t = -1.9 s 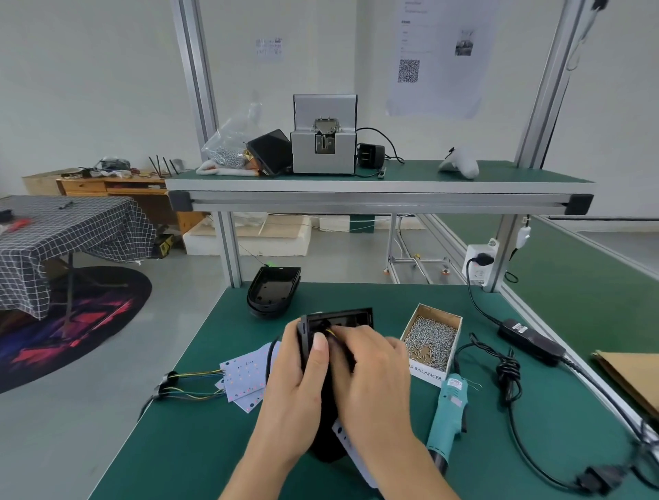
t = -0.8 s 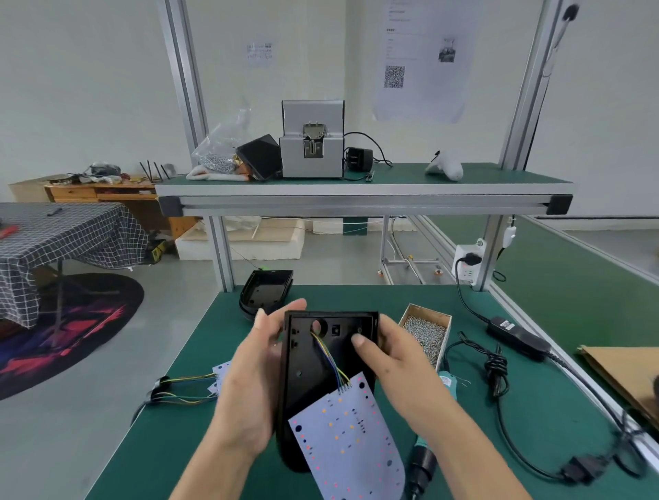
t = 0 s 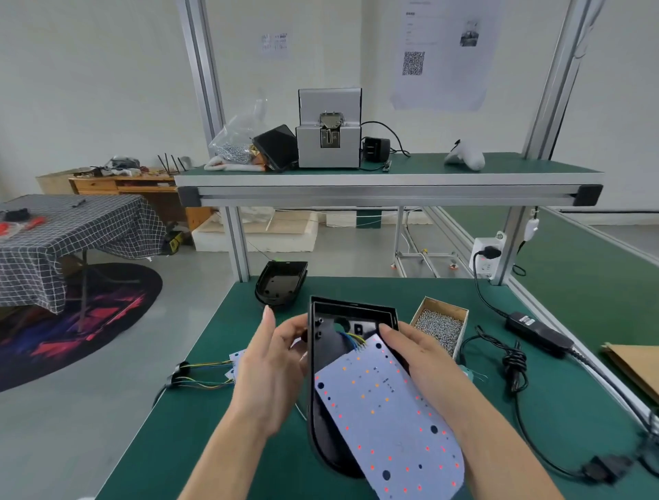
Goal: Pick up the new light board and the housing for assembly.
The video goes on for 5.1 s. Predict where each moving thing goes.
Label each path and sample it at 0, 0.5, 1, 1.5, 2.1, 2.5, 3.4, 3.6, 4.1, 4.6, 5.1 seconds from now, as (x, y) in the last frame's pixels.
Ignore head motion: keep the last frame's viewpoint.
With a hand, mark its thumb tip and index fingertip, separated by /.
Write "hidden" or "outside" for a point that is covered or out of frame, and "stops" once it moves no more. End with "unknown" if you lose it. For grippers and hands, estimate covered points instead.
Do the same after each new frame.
black plastic housing: (350, 383) (348, 348) (339, 347) (345, 354) (352, 367) (359, 374) (360, 383) (358, 388) (358, 395) (357, 397) (365, 407)
white LED light board with cable: (389, 421) (369, 399) (362, 404) (353, 366) (349, 370) (357, 376) (359, 384) (356, 389) (355, 397) (355, 399) (363, 407)
left hand: (282, 309)/(315, 318) (310, 331)/(349, 336) (323, 341)/(351, 343) (331, 351)/(350, 348) (348, 366)/(349, 336) (355, 383)/(353, 342) (351, 390)/(346, 344) (351, 396)/(347, 348) (350, 401)/(350, 354) (346, 401)/(349, 357) (355, 386)/(357, 367)
right hand: (378, 328)/(366, 340) (389, 307)/(379, 334) (335, 344)/(348, 331) (347, 292)/(361, 302) (352, 303)/(370, 309) (361, 317)/(372, 295) (379, 305)/(362, 308) (376, 311)/(373, 323) (373, 321)/(380, 324) (373, 332)/(375, 341) (372, 343)/(376, 345)

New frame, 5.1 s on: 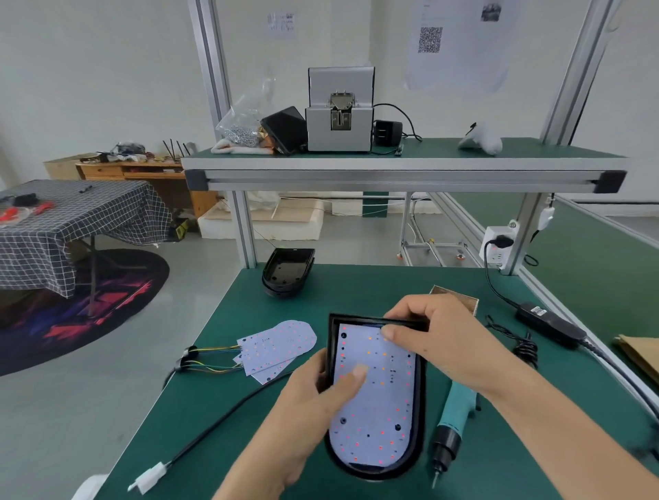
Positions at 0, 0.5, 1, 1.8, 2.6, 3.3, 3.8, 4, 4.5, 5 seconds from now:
black plastic housing: (376, 394) (373, 397) (370, 398) (337, 393) (343, 386) (326, 417) (335, 427) (334, 425) (339, 430) (342, 442)
white LED light board with cable: (374, 394) (369, 398) (367, 399) (337, 393) hidden hidden hidden hidden hidden hidden
left hand: (366, 372)/(368, 353) (360, 357)/(366, 347) (352, 355)/(366, 354) (347, 373)/(355, 357) (313, 390)/(314, 350) (341, 337)/(350, 339) (332, 362)/(323, 381) (326, 368)/(318, 387) (319, 383)/(323, 390) (319, 389)/(323, 397)
right hand: (383, 330)/(387, 332) (376, 330)/(386, 336) (372, 330)/(382, 339) (367, 338)/(358, 335) (359, 318)/(367, 330) (343, 328)/(353, 336) (334, 337)/(348, 340) (335, 333)/(348, 338) (326, 333)/(340, 337) (322, 336)/(337, 340)

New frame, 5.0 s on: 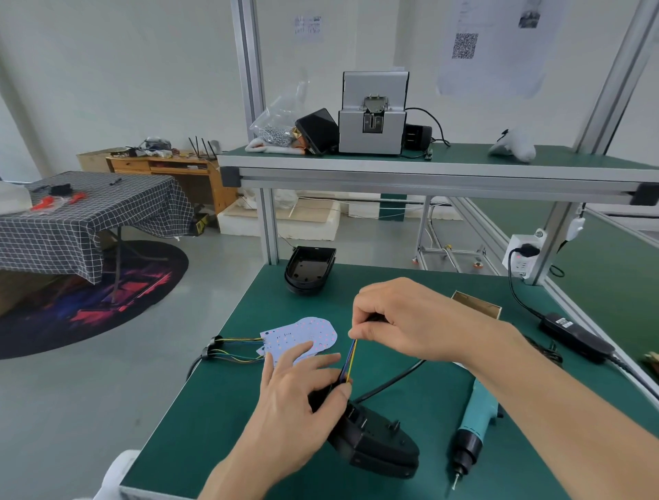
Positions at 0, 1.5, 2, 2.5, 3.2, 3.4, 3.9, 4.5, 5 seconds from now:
black plastic housing: (369, 435) hidden hidden (440, 377) (423, 371) (432, 382) (431, 383) (424, 383) (420, 375)
left hand: (347, 383)/(349, 391) (418, 341)/(420, 311) (414, 347)/(408, 322) (392, 335)/(391, 322) (393, 325)/(401, 305) (379, 322)/(398, 302) (393, 331)/(403, 306) (401, 324)/(401, 305) (393, 317)/(398, 307)

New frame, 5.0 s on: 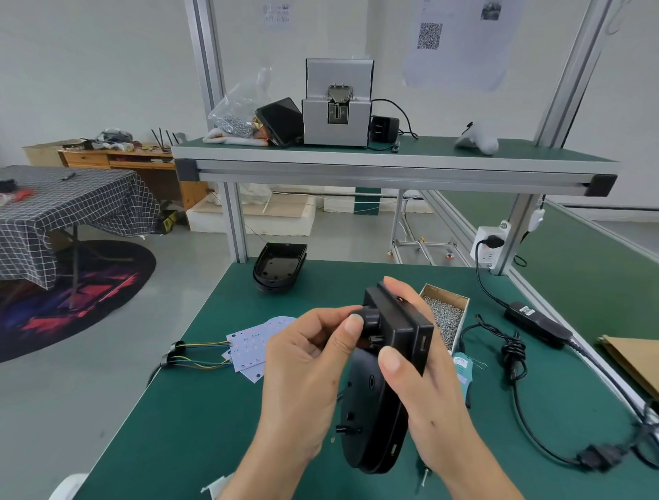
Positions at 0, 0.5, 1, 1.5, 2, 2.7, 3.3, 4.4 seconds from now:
black plastic housing: (383, 377) (383, 381) (397, 384) (376, 386) (377, 385) (381, 374) (376, 355) (383, 342)
left hand: (355, 317)/(361, 306) (362, 326)/(367, 302) (363, 330)/(369, 316) (355, 337)/(356, 368) (359, 337)/(348, 368) (373, 343)/(374, 366) (361, 334)/(359, 365) (375, 340)/(373, 370)
right hand: (370, 352)/(385, 286) (368, 365)/(375, 288) (388, 364)/(397, 290) (388, 349)/(399, 302) (378, 343)/(364, 315) (389, 337)/(383, 311) (377, 333)/(381, 301) (382, 327)/(396, 302)

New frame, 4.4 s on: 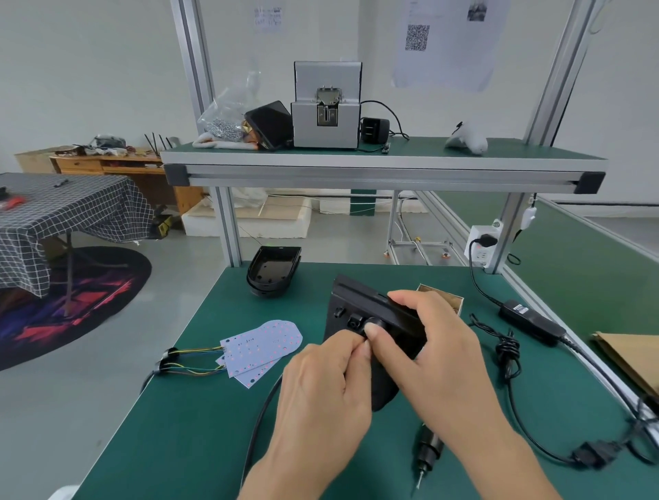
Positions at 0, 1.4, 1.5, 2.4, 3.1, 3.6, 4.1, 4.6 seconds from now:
black plastic housing: (373, 345) (375, 358) (376, 358) (365, 372) (356, 384) (361, 393) (340, 387) (355, 388)
white LED light board with cable: hidden hidden hidden (366, 348) (354, 384) (360, 392) (338, 388) (354, 390)
left hand: (365, 344)/(364, 373) (339, 326)/(341, 307) (346, 325)/(341, 307) (322, 315)/(336, 294) (318, 358)/(335, 361) (339, 351)/(333, 377) (320, 393)/(320, 386) (335, 394)/(337, 394)
right hand: (372, 330)/(386, 304) (361, 358)/(375, 272) (363, 357)/(376, 270) (333, 341)/(376, 268) (377, 329)/(371, 332) (375, 333)/(371, 338) (366, 342)/(369, 341) (423, 391)/(462, 410)

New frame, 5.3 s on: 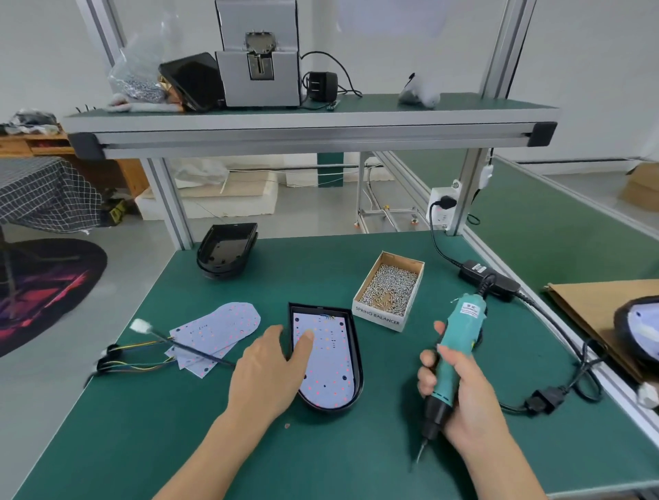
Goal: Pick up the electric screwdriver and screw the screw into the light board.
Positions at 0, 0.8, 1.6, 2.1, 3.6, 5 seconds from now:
teal electric screwdriver: (453, 361) (455, 329) (454, 331) (453, 336) (424, 284) hidden
small silver screw: hidden hidden hidden (369, 275) (328, 345) (332, 338)
left hand: (306, 333)/(286, 336) (379, 295)/(385, 295) (380, 297)/(385, 298) (370, 275)/(374, 274) (327, 351)/(334, 358) (330, 342)/(335, 344)
right hand: (437, 349)/(429, 326) (447, 317)/(425, 309) (448, 318)/(426, 310) (452, 317)/(429, 310) (456, 260)/(427, 268) unknown

